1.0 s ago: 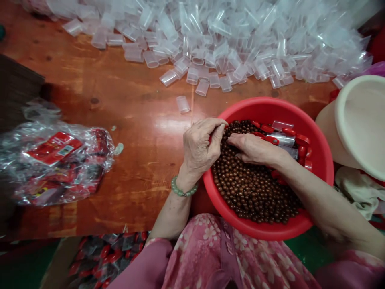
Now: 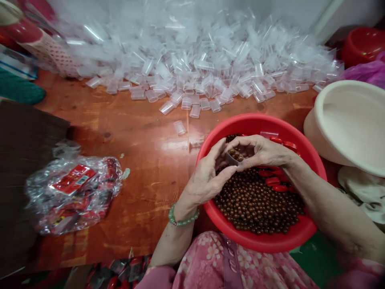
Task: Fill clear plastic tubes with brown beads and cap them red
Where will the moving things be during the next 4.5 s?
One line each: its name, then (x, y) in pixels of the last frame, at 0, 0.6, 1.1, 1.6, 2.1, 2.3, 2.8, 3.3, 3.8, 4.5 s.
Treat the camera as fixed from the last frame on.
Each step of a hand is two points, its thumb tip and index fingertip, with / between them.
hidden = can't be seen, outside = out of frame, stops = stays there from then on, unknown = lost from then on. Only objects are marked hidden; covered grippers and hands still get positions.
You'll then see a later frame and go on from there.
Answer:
left hand: (234, 168)/(230, 138) (239, 164)/(239, 143) (239, 163)/(240, 160) (238, 160)/(239, 159) (237, 160)/(236, 151) (239, 163)/(238, 153) (240, 164)/(239, 155) (239, 165)/(241, 156) (239, 165)/(241, 158) (235, 162)/(236, 157)
right hand: (239, 171)/(227, 156) (238, 166)/(241, 156) (237, 166)/(232, 156) (237, 166)/(246, 158) (245, 169)/(240, 108) (243, 194)/(222, 135) (277, 141)/(260, 130) (267, 166)/(263, 163) (266, 165)/(265, 164) (255, 155)/(246, 144)

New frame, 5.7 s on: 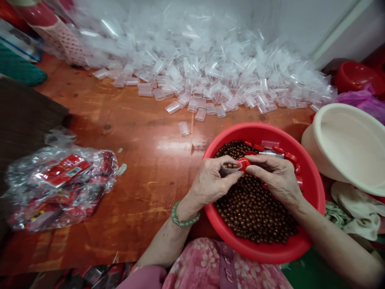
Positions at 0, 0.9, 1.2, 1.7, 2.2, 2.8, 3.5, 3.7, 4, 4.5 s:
clear plastic tube: (231, 168) (229, 171) (233, 171) (231, 165) (233, 169) (245, 174) (250, 185) (247, 177) (245, 179) (251, 184)
red plastic cap: (243, 164) (232, 162) (235, 163) (234, 156) (236, 162) (248, 159) (249, 171) (247, 162) (243, 163) (252, 169)
left hand: (244, 172)/(240, 174) (244, 178)/(243, 180) (244, 177)/(244, 178) (251, 171)/(243, 176) (261, 178)/(244, 182) (244, 142)/(259, 162) (241, 155)/(249, 167) (238, 150)/(256, 159) (233, 149)/(258, 172) (251, 150)/(261, 181)
right hand: (245, 168)/(245, 159) (238, 170)/(230, 163) (241, 169)/(234, 163) (230, 173)/(230, 145) (231, 179)/(231, 151) (239, 179)/(243, 149) (244, 189)/(246, 166) (243, 183)/(244, 154) (242, 187)/(240, 159) (250, 188)/(244, 163)

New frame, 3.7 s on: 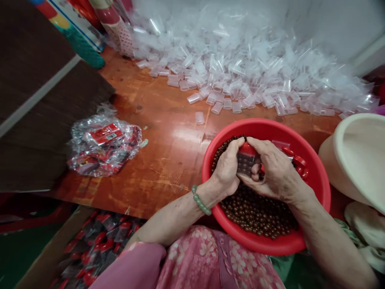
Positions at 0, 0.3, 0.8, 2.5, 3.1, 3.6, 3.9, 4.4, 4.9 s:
red plastic cap: (248, 149) (245, 150) (251, 157) hidden hidden hidden hidden hidden hidden
clear plastic tube: hidden hidden hidden (281, 168) (250, 150) (241, 170) (236, 183) (239, 174) (235, 156)
left hand: (242, 139)/(257, 150) (237, 137)/(257, 161) (253, 138)/(258, 169) (185, 196)/(196, 188) (235, 150)/(244, 147) (235, 151)/(244, 149) (228, 165)/(248, 168) (239, 173)/(247, 172) (239, 164)/(241, 158)
right hand: (241, 169)/(244, 138) (240, 173)/(242, 144) (246, 174)/(244, 149) (284, 174)/(281, 169) (240, 158)/(244, 153) (236, 169)/(240, 176) (237, 177)/(243, 179) (237, 171)/(238, 179) (245, 156)/(239, 160)

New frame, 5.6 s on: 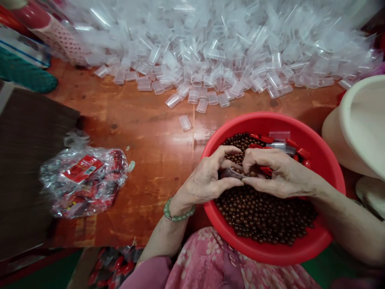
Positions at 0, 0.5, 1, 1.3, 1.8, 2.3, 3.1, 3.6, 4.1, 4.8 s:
clear plastic tube: (233, 173) (227, 167) (229, 168) (229, 168) (228, 166) (227, 165) (237, 163) (238, 166) (236, 167) (238, 164)
red plastic cap: (262, 148) (262, 148) (262, 148) (262, 148) (262, 148) (262, 148) (262, 132) (250, 143) (248, 160) (255, 152)
clear plastic tube: (279, 147) (279, 147) (276, 147) (273, 149) (272, 148) (249, 138) stops
left hand: (245, 183)/(242, 154) (238, 173)/(240, 169) (238, 174)/(241, 171) (238, 175)/(242, 171) (238, 170)/(238, 170) (237, 171)/(239, 169) (245, 171)/(248, 166) (248, 175)/(249, 168) stops
right hand: (245, 178)/(251, 181) (285, 152)/(283, 151) (282, 151)/(284, 152) (286, 153)/(284, 154) (279, 152)/(276, 154) (257, 152)/(253, 153) (262, 132)/(268, 111) (248, 147)/(248, 136) (257, 162)/(236, 152) (258, 157)/(245, 139)

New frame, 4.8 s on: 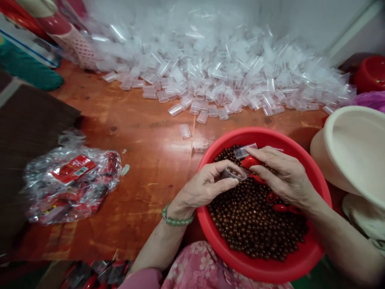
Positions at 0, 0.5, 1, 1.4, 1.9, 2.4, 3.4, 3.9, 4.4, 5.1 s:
clear plastic tube: (234, 173) (231, 169) (230, 169) (233, 169) (228, 170) (225, 169) (223, 182) hidden hidden hidden
red plastic cap: (250, 163) (238, 162) (236, 161) (238, 161) (234, 163) (231, 161) (225, 169) hidden hidden hidden
left hand: (242, 182)/(245, 179) (239, 174)/(245, 169) (238, 173)/(240, 174) (237, 174)/(238, 177) (237, 173)/(239, 176) (233, 169)/(239, 173) (225, 159)/(236, 164) unknown
right hand: (252, 168)/(242, 150) (240, 163)/(232, 155) (237, 165)/(234, 153) (237, 159)/(237, 158) (232, 177)/(229, 158) (223, 179)/(225, 154) (220, 186)/(213, 160) (266, 155)/(262, 158) (245, 177)/(251, 174) (237, 172)/(231, 161)

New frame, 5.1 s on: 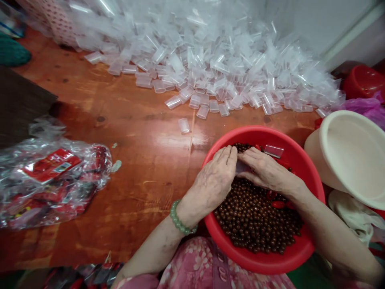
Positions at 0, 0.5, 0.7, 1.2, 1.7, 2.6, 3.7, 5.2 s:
clear plastic tube: (242, 167) (248, 167) (251, 164) (248, 179) (246, 179) (240, 178) (242, 175) (244, 171)
red plastic cap: (255, 175) (255, 175) (255, 175) (255, 175) (255, 175) hidden hidden (269, 157)
left hand: (234, 170)/(237, 154) (237, 176)/(240, 168) (241, 177)/(239, 169) (237, 153)/(238, 135) (237, 148)/(240, 142) (241, 189)/(247, 156) (250, 186)/(254, 178) (259, 182)/(251, 174)
right hand: (240, 170)/(234, 159) (246, 181)/(243, 161) (256, 170)/(251, 153) (249, 185)/(248, 178) (234, 189)/(225, 185) (243, 192)/(229, 177) (255, 186)/(259, 179) (269, 160)/(268, 151)

